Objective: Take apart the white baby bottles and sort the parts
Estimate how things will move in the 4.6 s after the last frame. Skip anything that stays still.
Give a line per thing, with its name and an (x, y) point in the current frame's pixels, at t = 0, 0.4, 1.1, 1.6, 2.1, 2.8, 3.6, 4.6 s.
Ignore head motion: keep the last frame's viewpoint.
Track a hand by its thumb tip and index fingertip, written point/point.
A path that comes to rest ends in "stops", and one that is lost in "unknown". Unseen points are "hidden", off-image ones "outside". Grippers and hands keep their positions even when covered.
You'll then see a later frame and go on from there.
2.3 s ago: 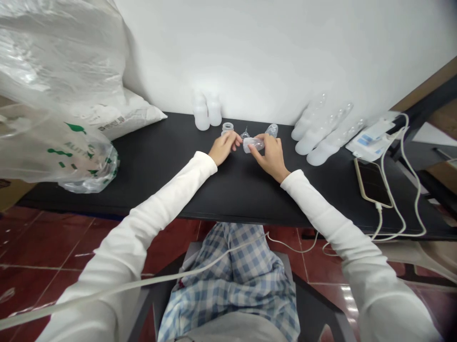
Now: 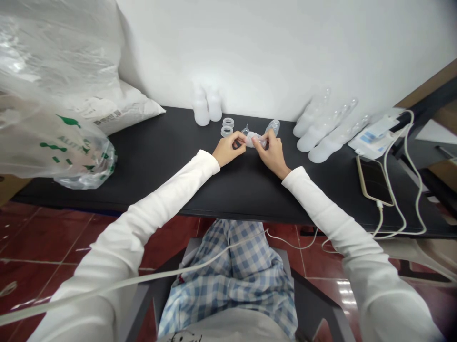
clear dome cap: (261, 142) (257, 142) (255, 139) (259, 140) (258, 142) (256, 142) (247, 146) (249, 143)
translucent screw ring: (251, 140) (248, 140) (246, 137) (251, 137) (251, 140) (247, 141) (240, 146) (239, 142)
left hand: (243, 147)/(246, 143) (244, 145)/(242, 142) (243, 147)/(242, 140) (241, 144)/(245, 140) (242, 147)/(244, 147) (241, 148)/(239, 146) (244, 134)/(235, 142) (240, 129)/(231, 138)
right hand: (251, 138)/(256, 138) (249, 140)/(256, 145) (244, 146)/(253, 140) (255, 135)/(257, 142) (259, 134)/(262, 149) (249, 139)/(253, 146) (250, 150)/(245, 157) (249, 148)/(245, 153)

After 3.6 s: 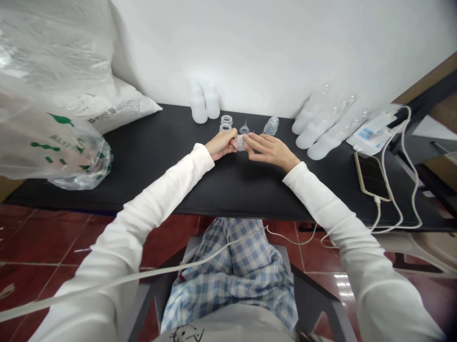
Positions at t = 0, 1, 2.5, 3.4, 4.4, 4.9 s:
clear dome cap: (246, 143) (248, 141) (295, 115) (276, 118) (273, 122) (273, 122)
translucent screw ring: (239, 143) (237, 140) (233, 142) (234, 140) (247, 139) (237, 140)
left hand: (243, 132)/(234, 140) (239, 126)/(229, 136) (233, 132)/(229, 139) (233, 129)/(228, 138) (255, 142)/(249, 134) (239, 117)/(238, 142)
right hand: (248, 147)/(244, 154) (248, 145)/(244, 151) (290, 116)/(296, 104) (272, 124)/(273, 110) (247, 145)/(256, 143) (247, 149)/(247, 150)

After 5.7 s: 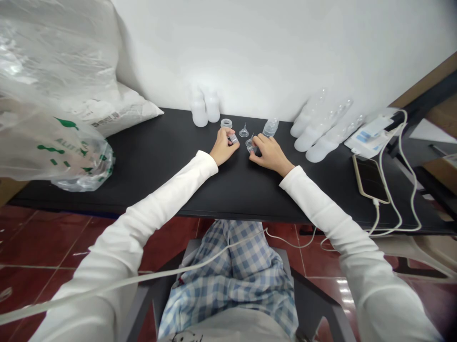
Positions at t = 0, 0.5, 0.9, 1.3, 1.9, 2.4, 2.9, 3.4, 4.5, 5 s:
translucent screw ring: (233, 139) (232, 140) (231, 141) (222, 138) (222, 136) (219, 133) (216, 130) (213, 127) stops
white baby bottle: (321, 148) (321, 148) (321, 148) (321, 148) (321, 148) (321, 148) (311, 150) (264, 154) (239, 138) (237, 133)
clear dome cap: (345, 128) (345, 128) (345, 128) (345, 128) (345, 128) (324, 134) (307, 139) (293, 143) (263, 142) (263, 134)
translucent screw ring: (336, 136) (336, 136) (336, 136) (336, 136) (336, 136) (315, 140) (299, 144) (284, 147) (257, 142) (254, 134)
left hand: (237, 145)/(233, 134) (233, 144)/(227, 136) (232, 146)/(228, 136) (225, 143)/(220, 136) (226, 143)/(223, 130) (227, 143)/(223, 133) (227, 143)/(223, 126) (257, 167)/(259, 141) (233, 123)/(232, 133) (230, 117)/(230, 131)
right hand: (251, 152)/(252, 149) (250, 149)/(251, 145) (251, 149)/(251, 144) (254, 146)/(253, 137) (285, 123)/(284, 115) (341, 105)/(337, 109) (345, 104)/(333, 107) (319, 126)/(305, 115) (262, 135)/(256, 136) (258, 140)/(253, 132)

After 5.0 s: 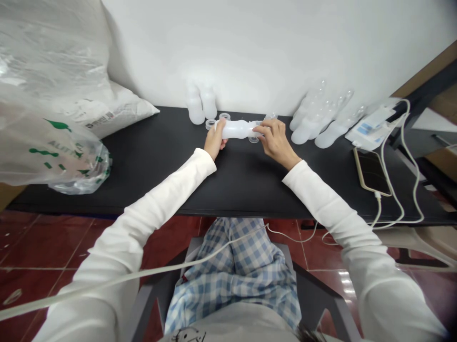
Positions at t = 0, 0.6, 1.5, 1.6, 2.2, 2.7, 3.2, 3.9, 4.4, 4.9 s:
white baby bottle: (235, 129) (234, 130) (225, 121) (225, 121) (229, 125) (236, 132) stops
clear dome cap: (261, 129) (266, 131) (290, 108) (287, 108) (273, 114) stops
translucent screw ring: (253, 129) (254, 133) (242, 116) (242, 116) (247, 124) (255, 134) stops
clear silicone nipple: hidden hidden (249, 113) (250, 114) (255, 123) (263, 135) (262, 136) (261, 138) (260, 137) hidden
left hand: (227, 113)/(228, 128) (228, 113)/(227, 129) (212, 107)/(222, 123) (211, 107)/(221, 124) (220, 109)/(225, 127) (230, 116)/(230, 129) (228, 114)/(227, 126) stops
right hand: (257, 136)/(251, 128) (260, 131)/(257, 125) (282, 115)/(294, 100) (280, 114)/(289, 101) (274, 121)/(273, 104) (253, 138)/(255, 126) (247, 142)/(247, 127) (248, 143)/(250, 123) (251, 139)/(252, 132) (258, 137)/(250, 137)

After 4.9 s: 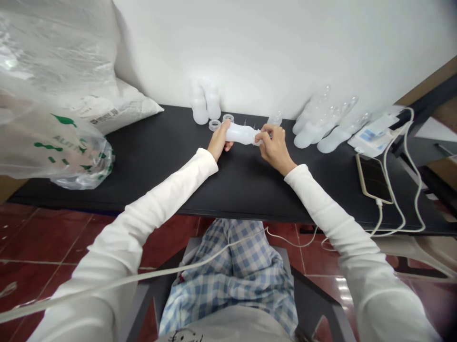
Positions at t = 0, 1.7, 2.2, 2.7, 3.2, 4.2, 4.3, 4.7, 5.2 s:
white baby bottle: (239, 134) hidden (181, 109) (188, 108) stops
translucent screw ring: (258, 138) (256, 134) (253, 136) (251, 138) (250, 146) (251, 150) (251, 149) (258, 143) (254, 145)
right hand: (261, 139)/(253, 139) (252, 141)/(257, 129) (250, 142)/(253, 128) (247, 143)/(254, 134) (246, 140)/(256, 146) (246, 150)/(258, 154) (247, 149)/(259, 153) (263, 130)/(262, 144) (249, 148)/(261, 150)

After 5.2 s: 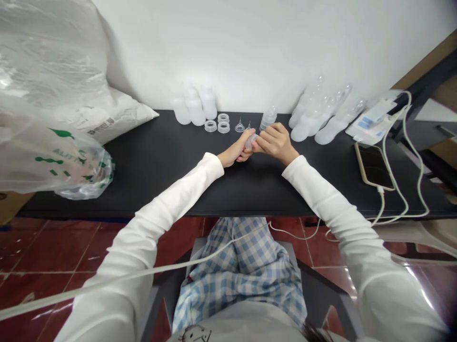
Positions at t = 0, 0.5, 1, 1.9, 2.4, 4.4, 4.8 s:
translucent screw ring: (251, 143) (228, 127) (223, 136) (213, 133) (215, 135) hidden hidden
clear silicone nipple: hidden (279, 133) (243, 137) (239, 142) (238, 141) hidden hidden
white baby bottle with cap: (306, 125) (306, 125) (306, 125) (306, 125) (306, 125) (243, 131) (241, 134)
left hand: (253, 122)/(249, 147) (227, 111)/(233, 135) (228, 143)/(220, 130) (215, 141)/(209, 128) (217, 141)/(212, 129) (231, 121)/(232, 122) unknown
right hand: (246, 145)/(258, 146) (272, 134)/(277, 135) (249, 139)/(240, 137) (245, 144)/(238, 142) (247, 146)/(238, 143) (268, 121)/(259, 126) (256, 129)/(259, 132)

